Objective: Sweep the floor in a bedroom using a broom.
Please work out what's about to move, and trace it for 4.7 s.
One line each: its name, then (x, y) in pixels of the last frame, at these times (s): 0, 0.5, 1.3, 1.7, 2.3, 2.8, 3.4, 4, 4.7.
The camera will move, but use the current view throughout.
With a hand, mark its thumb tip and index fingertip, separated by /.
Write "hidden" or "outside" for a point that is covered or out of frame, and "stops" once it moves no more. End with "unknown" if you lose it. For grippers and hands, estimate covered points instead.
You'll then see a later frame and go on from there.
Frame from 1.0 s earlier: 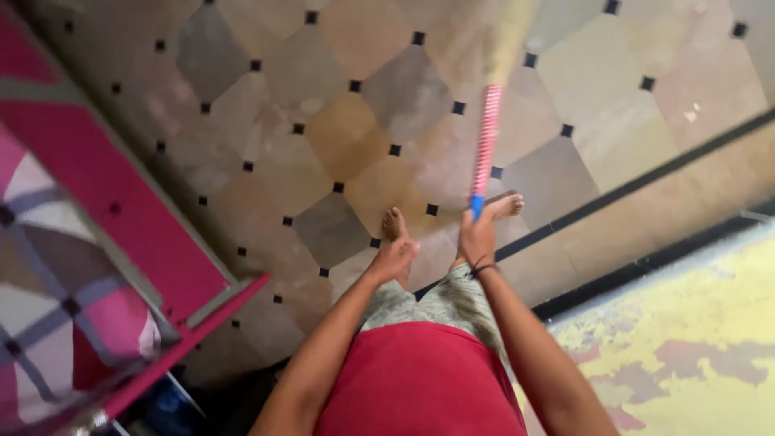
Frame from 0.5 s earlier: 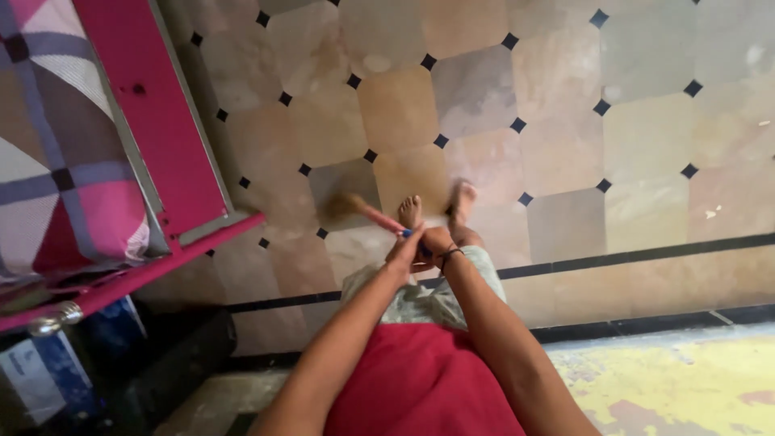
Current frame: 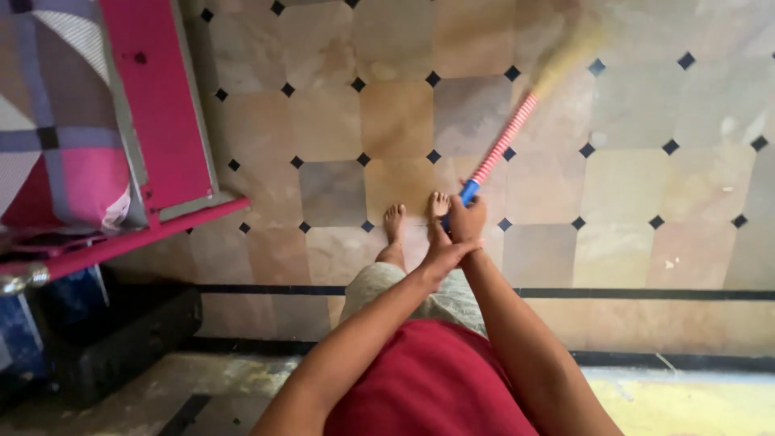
grass broom with red striped handle: (524, 109) (344, 160) (212, 86) (359, 114) (229, 75) outside outside outside outside
left hand: (481, 241)/(445, 209) (416, 203)/(372, 193) (297, 167)/(278, 170) (326, 171)/(311, 167) (278, 73)/(288, 84) outside/(326, 9) outside outside outside
right hand: (457, 198)/(464, 194) (381, 182)/(385, 187) (270, 157)/(277, 165) (340, 152)/(352, 154) (275, 101)/(286, 102) outside outside/(298, 1) outside outside

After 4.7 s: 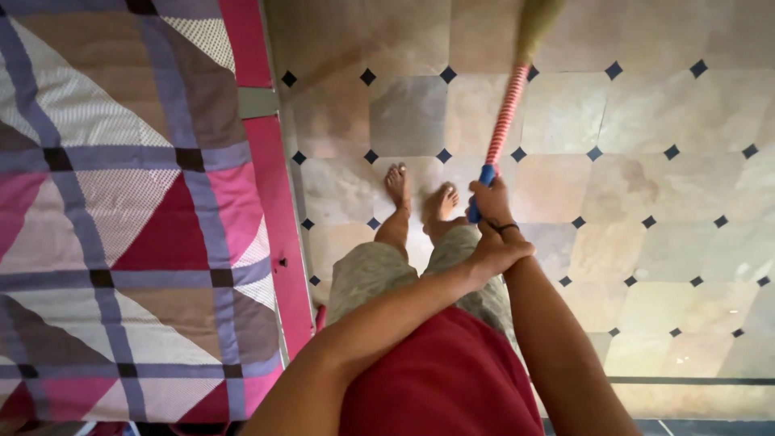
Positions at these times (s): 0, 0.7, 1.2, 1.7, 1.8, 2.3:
grass broom with red striped handle: (517, 82) (446, 238) (458, 165) (503, 156) (557, 125) (356, 112)
left hand: (530, 249)/(488, 227) (527, 309)/(505, 295) (532, 269)/(526, 264) (490, 271)/(490, 269) (492, 264)/(493, 263) (391, 181)/(395, 192)
right hand: (472, 184)/(478, 186) (476, 263)/(480, 267) (498, 260)/(499, 247) (501, 221)/(499, 229) (514, 200)/(510, 208) (398, 164)/(400, 176)

